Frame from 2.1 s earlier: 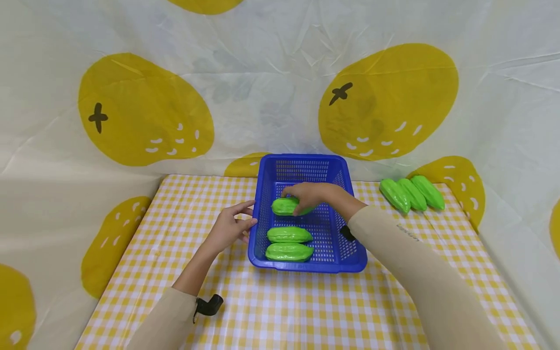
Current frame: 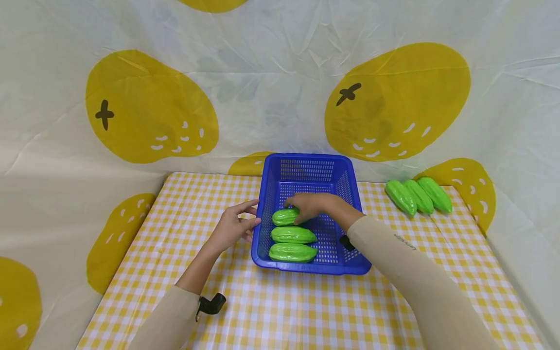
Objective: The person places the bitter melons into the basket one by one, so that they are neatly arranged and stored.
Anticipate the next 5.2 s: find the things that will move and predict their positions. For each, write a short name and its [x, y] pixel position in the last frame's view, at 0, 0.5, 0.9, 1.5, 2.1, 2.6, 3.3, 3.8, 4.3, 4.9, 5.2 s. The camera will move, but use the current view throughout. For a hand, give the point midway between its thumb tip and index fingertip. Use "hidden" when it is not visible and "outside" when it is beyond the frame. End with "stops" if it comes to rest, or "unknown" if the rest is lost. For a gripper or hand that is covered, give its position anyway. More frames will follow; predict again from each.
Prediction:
right hand: [295, 217] [296, 220] [296, 220] [297, 212] [319, 186] [368, 167] [399, 180] [401, 187] [401, 190] stops

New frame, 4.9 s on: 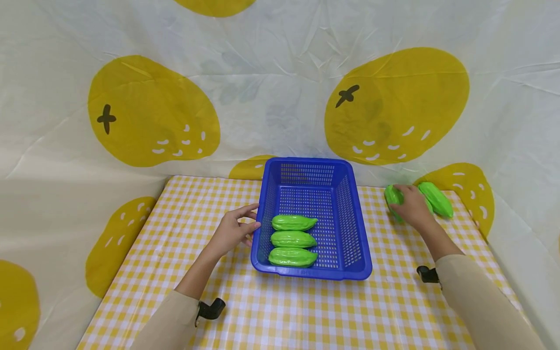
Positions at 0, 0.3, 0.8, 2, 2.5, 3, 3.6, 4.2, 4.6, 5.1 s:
green bitter melon: [396, 201] [393, 201] [391, 201] [396, 196] [396, 184] [385, 169] [360, 162] [331, 167] [315, 171] [301, 179]
right hand: [400, 196] [398, 195] [395, 198] [402, 194] [403, 181] [391, 168] [367, 162] [339, 166] [322, 171] [307, 179]

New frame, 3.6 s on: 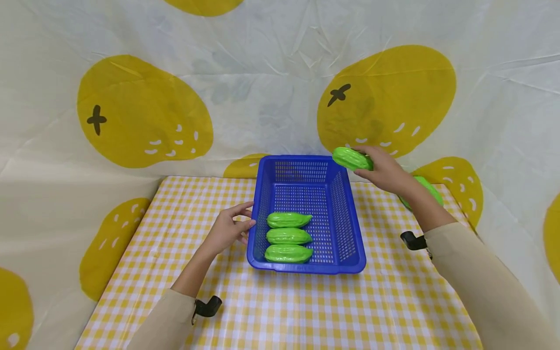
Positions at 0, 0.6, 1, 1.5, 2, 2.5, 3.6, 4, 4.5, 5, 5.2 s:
green bitter melon: [353, 159] [325, 165] [309, 169] [296, 177] [291, 189] [291, 199] [289, 205] stops
right hand: [359, 159] [333, 164] [316, 169] [302, 177] [297, 188] [297, 197] [294, 203] [294, 204] [293, 204] [296, 197] [298, 191]

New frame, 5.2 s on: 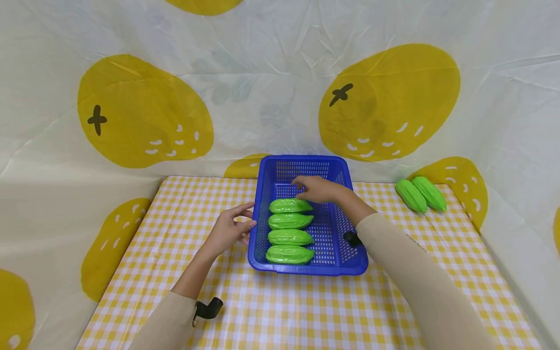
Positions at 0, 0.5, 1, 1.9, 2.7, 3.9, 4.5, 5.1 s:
green bitter melon: [411, 195] [411, 195] [411, 195] [411, 195] [410, 194] [408, 197] [408, 194] [395, 185]
right hand: [299, 191] [317, 172] [351, 163] [407, 174] [417, 191] [417, 195] [417, 192] [401, 182]

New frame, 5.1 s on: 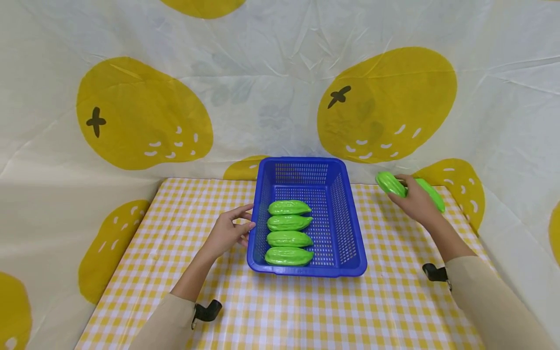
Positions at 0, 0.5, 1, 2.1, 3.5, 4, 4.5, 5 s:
green bitter melon: [393, 186] [372, 170] [344, 164] [304, 173] [292, 193] [288, 195] stops
right hand: [399, 183] [379, 168] [350, 163] [309, 172] [299, 190] [296, 188] stops

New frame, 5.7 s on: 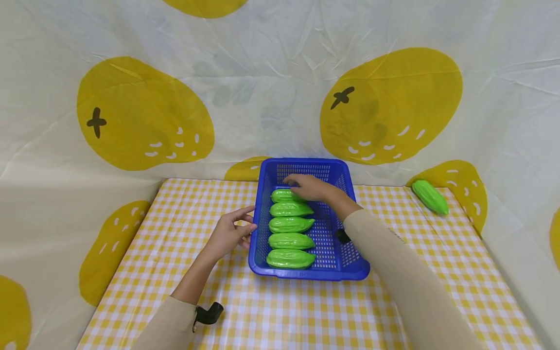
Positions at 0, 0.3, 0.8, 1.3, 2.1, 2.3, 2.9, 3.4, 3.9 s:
right hand: [292, 186] [295, 183] [303, 175] [336, 170] [403, 181] [419, 181] [443, 187] stops

